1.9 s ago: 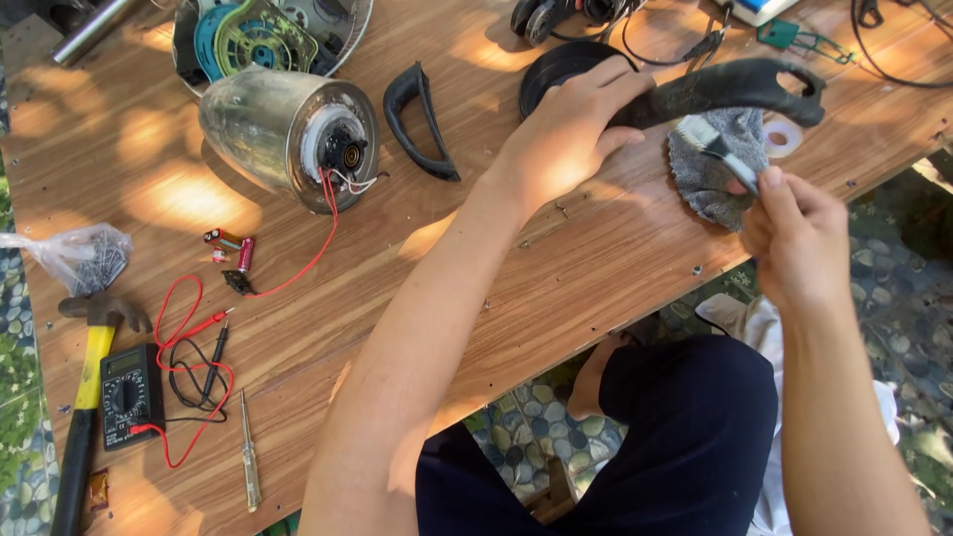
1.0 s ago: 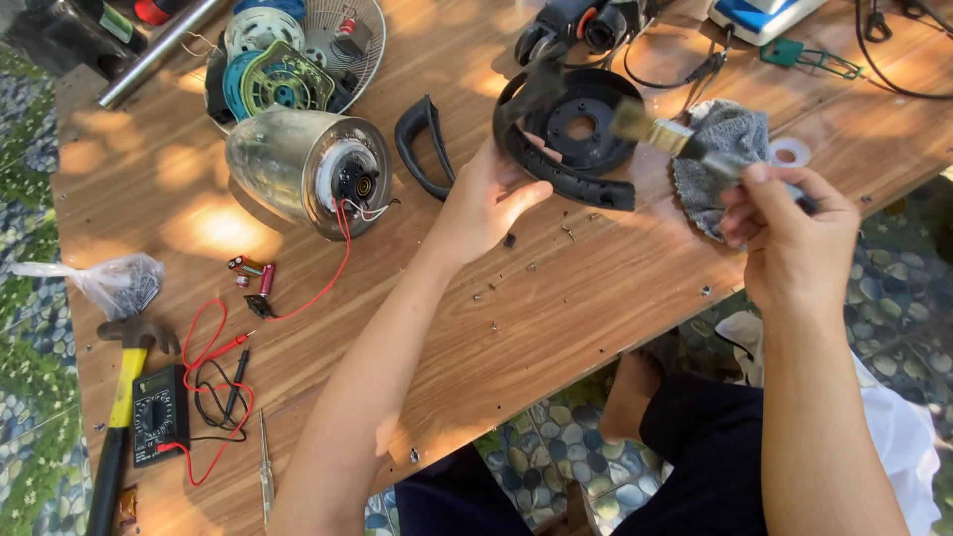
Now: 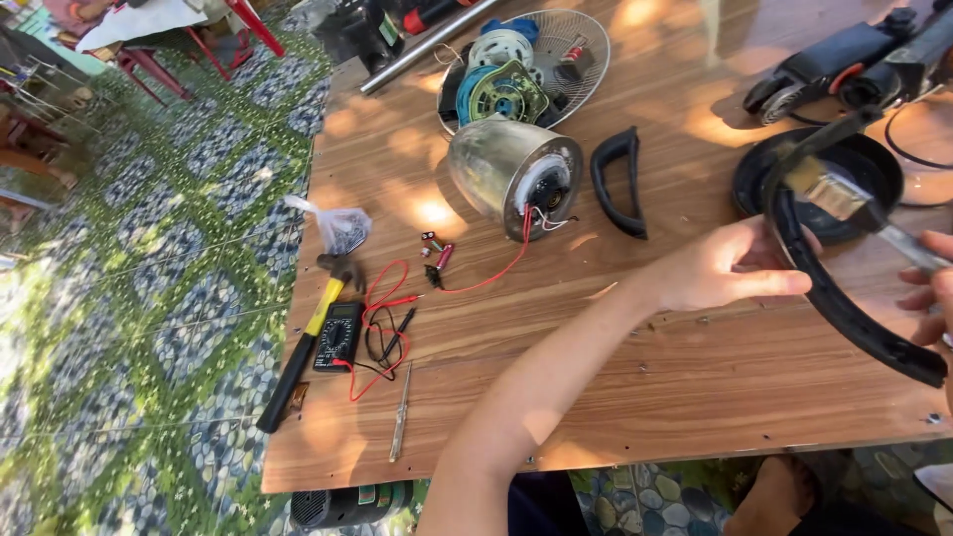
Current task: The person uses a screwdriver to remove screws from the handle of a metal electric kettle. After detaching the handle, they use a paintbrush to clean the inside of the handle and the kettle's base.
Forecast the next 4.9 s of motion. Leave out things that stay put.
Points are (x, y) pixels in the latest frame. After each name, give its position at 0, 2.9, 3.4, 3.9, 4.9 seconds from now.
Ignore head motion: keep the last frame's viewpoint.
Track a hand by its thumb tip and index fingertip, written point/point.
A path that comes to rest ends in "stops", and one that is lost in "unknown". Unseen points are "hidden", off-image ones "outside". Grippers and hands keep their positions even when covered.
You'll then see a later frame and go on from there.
long curved black kettle handle: (804, 268) (800, 220) (832, 247) (861, 217) (805, 181)
left hand: (809, 287)/(821, 263) (807, 259)/(808, 213) (825, 262)/(817, 215) (841, 228)/(824, 203) (857, 195)/(827, 197)

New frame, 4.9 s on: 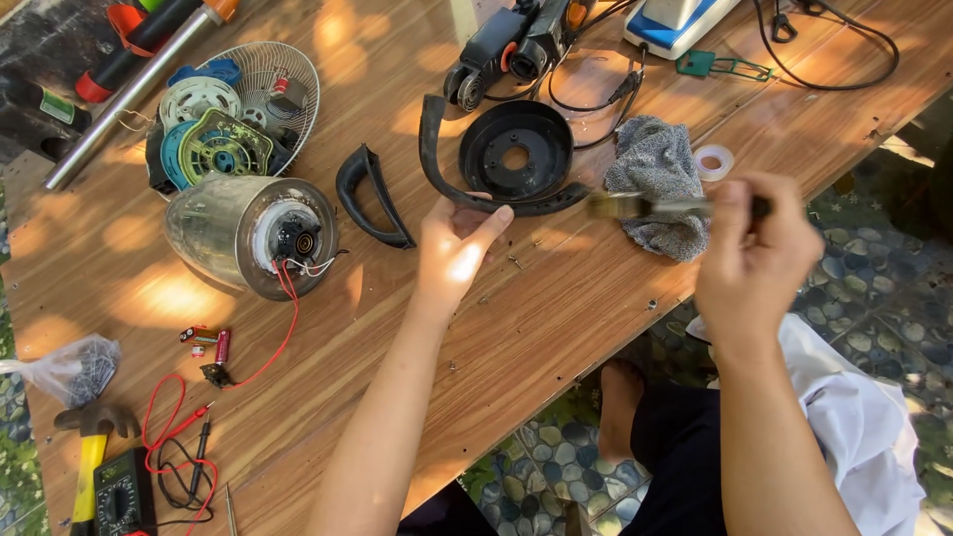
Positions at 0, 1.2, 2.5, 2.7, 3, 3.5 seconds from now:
long curved black kettle handle: (474, 201) (472, 179) (522, 212) (542, 226) (525, 249) (520, 239)
paintbrush: (673, 208) (681, 179) (662, 187) (708, 157) (667, 217) (704, 202)
left hand: (509, 204)/(498, 207) (501, 189)/(495, 196) (500, 251)/(518, 210) (501, 258)/(520, 232) (495, 262)/(503, 228) (489, 259)/(494, 227)
right hand: (741, 191)/(723, 198) (756, 208)/(744, 205) (717, 182)/(700, 183) (751, 176)/(736, 184) (751, 171)/(723, 181) (791, 177)/(772, 192)

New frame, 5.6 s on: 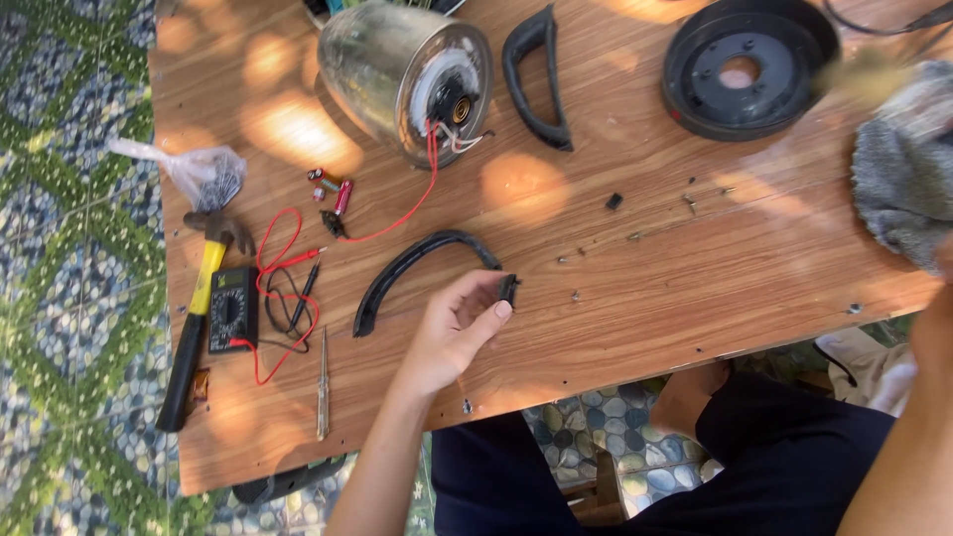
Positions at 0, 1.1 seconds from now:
paintbrush: (916, 74) (794, 269)
small black oval plastic piece: (508, 290) (655, 238)
left hand: (515, 310)/(524, 289) (658, 257)/(667, 235)
right hand: outside/(921, 264) (937, 234)/(882, 246)

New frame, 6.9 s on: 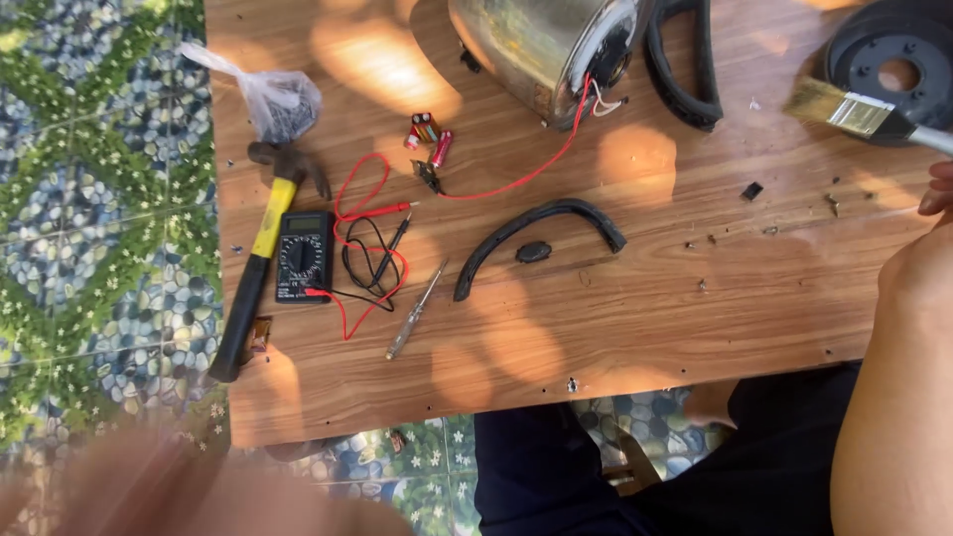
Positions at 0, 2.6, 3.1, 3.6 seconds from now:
steel kettle body with red wire: (548, 45) (512, 69) (503, 70) (510, 67)
left hand: (382, 225)/(406, 215) (574, 140)/(557, 96) (539, 122)/(550, 100) (569, 113)/(568, 86)

